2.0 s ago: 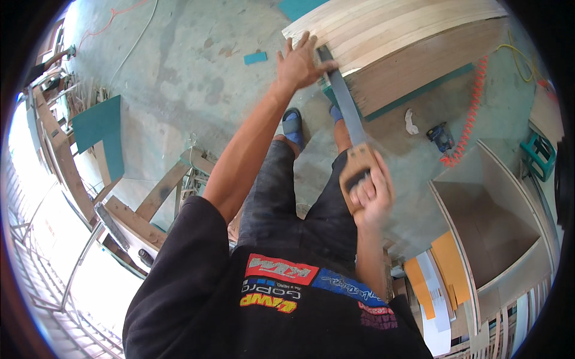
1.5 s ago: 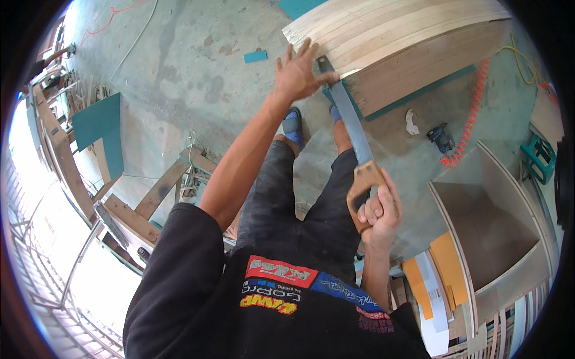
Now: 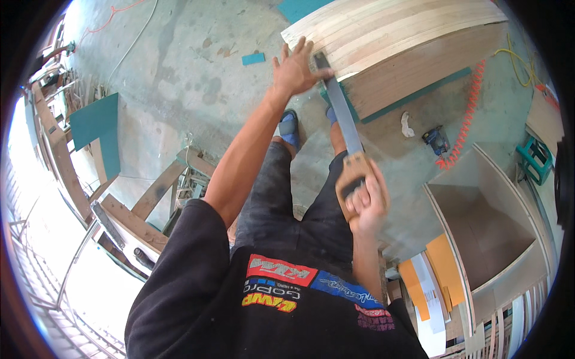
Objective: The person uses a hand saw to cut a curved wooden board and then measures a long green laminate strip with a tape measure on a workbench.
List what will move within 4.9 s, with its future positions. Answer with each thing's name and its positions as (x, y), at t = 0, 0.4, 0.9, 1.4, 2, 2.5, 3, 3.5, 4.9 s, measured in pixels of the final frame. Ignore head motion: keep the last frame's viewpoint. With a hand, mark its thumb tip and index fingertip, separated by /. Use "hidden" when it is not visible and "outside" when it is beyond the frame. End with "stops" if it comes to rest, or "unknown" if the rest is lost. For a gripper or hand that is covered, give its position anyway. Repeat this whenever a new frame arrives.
hand saw with wooden handle: (350, 136) (344, 134) (352, 149) (343, 132) (335, 119) (338, 135) (345, 144) (350, 144) (346, 127)
left hand: (333, 71)/(306, 38) (331, 71)/(305, 40) (338, 79)/(314, 44) (335, 72)/(307, 39) (333, 63)/(301, 32) (335, 71)/(305, 38) (337, 76)/(308, 40) (337, 77)/(312, 38) (323, 73)/(293, 50)
right hand: (370, 174)/(367, 158) (366, 174)/(363, 158) (370, 188)/(368, 170) (361, 178)/(359, 160) (351, 165)/(351, 149) (352, 176)/(351, 159) (361, 185)/(359, 168) (369, 189)/(365, 172) (377, 168)/(370, 153)

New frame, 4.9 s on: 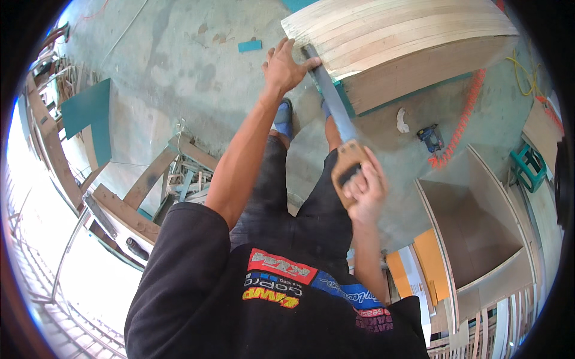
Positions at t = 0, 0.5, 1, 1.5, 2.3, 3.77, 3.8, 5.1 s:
hand saw with wooden handle: (343, 126) (344, 116) (351, 129) (350, 135) (352, 134) (335, 107) (339, 109) (436, 164)
left hand: (324, 68)/(295, 43) (323, 58)/(294, 32) (323, 68)/(296, 39) (325, 68)/(299, 41) (327, 70)/(301, 40) (312, 50)/(282, 30) (313, 47)/(284, 31) (340, 85)/(323, 57)
right hand: (371, 168)/(366, 152) (371, 156)/(367, 141) (378, 167)/(372, 152) (373, 171)/(367, 155) (376, 172)/(370, 156) (364, 144)/(356, 129) (373, 148)/(364, 135) (445, 211)/(439, 220)

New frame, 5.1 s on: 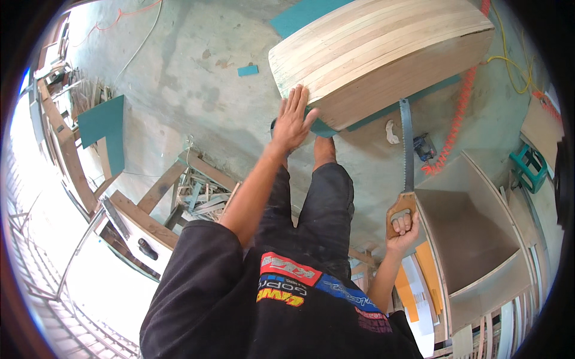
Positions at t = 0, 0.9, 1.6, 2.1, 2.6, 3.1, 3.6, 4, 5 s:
hand saw with wooden handle: (408, 171) (378, 245) (333, 294) (378, 301) (267, 327) (223, 287) (220, 274) (226, 289) (225, 288)
left hand: (312, 107)/(297, 85) (259, 193)/(258, 191) (297, 249)/(302, 238) (355, 285)/(359, 274) (288, 309)/(288, 301) (228, 281)/(228, 275) (224, 266)/(225, 262) (228, 275)/(224, 274) (295, 240)/(295, 238)
right hand: (419, 214)/(413, 222) (379, 236)/(388, 227) (360, 280)/(367, 267) (378, 288)/(383, 277) (313, 321)/(305, 322) (329, 291)/(339, 288) (400, 253)/(401, 256) (397, 256)/(399, 256) (414, 227)/(415, 230)

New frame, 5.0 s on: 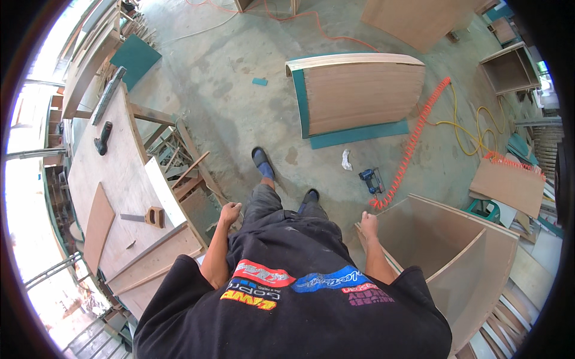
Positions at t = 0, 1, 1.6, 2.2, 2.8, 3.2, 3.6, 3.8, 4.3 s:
left hand: (239, 204)/(238, 207) (212, 114)/(210, 119) (215, 40)/(213, 44) (250, 16)/(249, 18) (247, 24)/(244, 26) (249, 26)/(245, 27) (252, 25)/(250, 27) (254, 24)/(250, 25) (249, 27)/(247, 28)
right hand: (363, 213)/(364, 221) (308, 145)/(305, 150) (313, 63)/(312, 70) (192, 111)/(192, 109) (205, 97)/(205, 96) (212, 92)/(209, 92) (214, 97)/(211, 98) (215, 99)/(211, 96) (219, 96)/(216, 94)

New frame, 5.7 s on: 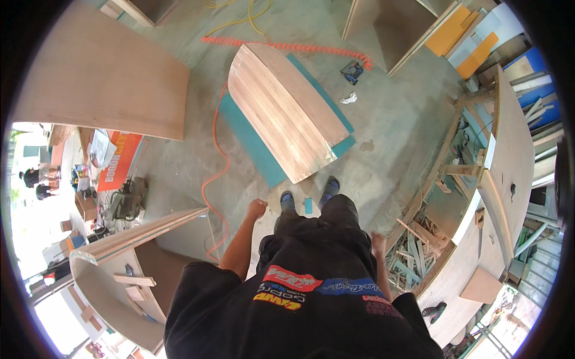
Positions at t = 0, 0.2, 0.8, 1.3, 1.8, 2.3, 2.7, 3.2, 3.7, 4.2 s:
left hand: (267, 201)/(263, 204) (256, 205)/(250, 207) (349, 163)/(345, 163) (313, 164)/(304, 168) (330, 88)/(326, 93) (292, 49)/(291, 54) (268, 64)/(265, 68) (195, 15)/(193, 20) (186, 8)/(185, 10) outside
right hand: (367, 236)/(371, 235) (355, 259)/(356, 259) (420, 213)/(421, 213) (408, 148)/(407, 148) (417, 112)/(416, 114) (368, 40)/(371, 44) outside outside outside outside

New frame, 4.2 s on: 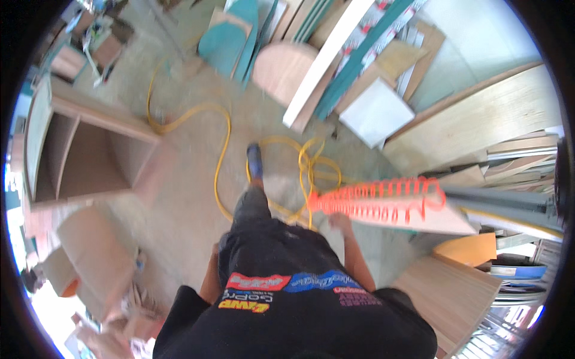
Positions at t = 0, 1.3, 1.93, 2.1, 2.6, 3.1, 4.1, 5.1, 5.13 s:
long green laminate strip: (361, 56) (336, 93) (437, 32) (461, 41) (410, 60) (426, 76) (449, 140) (159, 345) (153, 346)
left hand: (228, 241)/(229, 243) (200, 128)/(196, 133) (220, 74)/(218, 79) (232, 82)/(232, 88) (200, 138)/(199, 141) (206, 102)/(203, 107) (219, 147)/(219, 146) (299, 129)/(297, 126) (297, 133)/(294, 131)
right hand: (330, 214)/(329, 220) (409, 12)/(419, 20) (424, 19)/(430, 25) (446, 30)/(451, 33) (420, 39)/(425, 42) (429, 56)/(433, 57) (386, 69)/(384, 65) (192, 324)/(220, 338) (186, 330)/(211, 343)

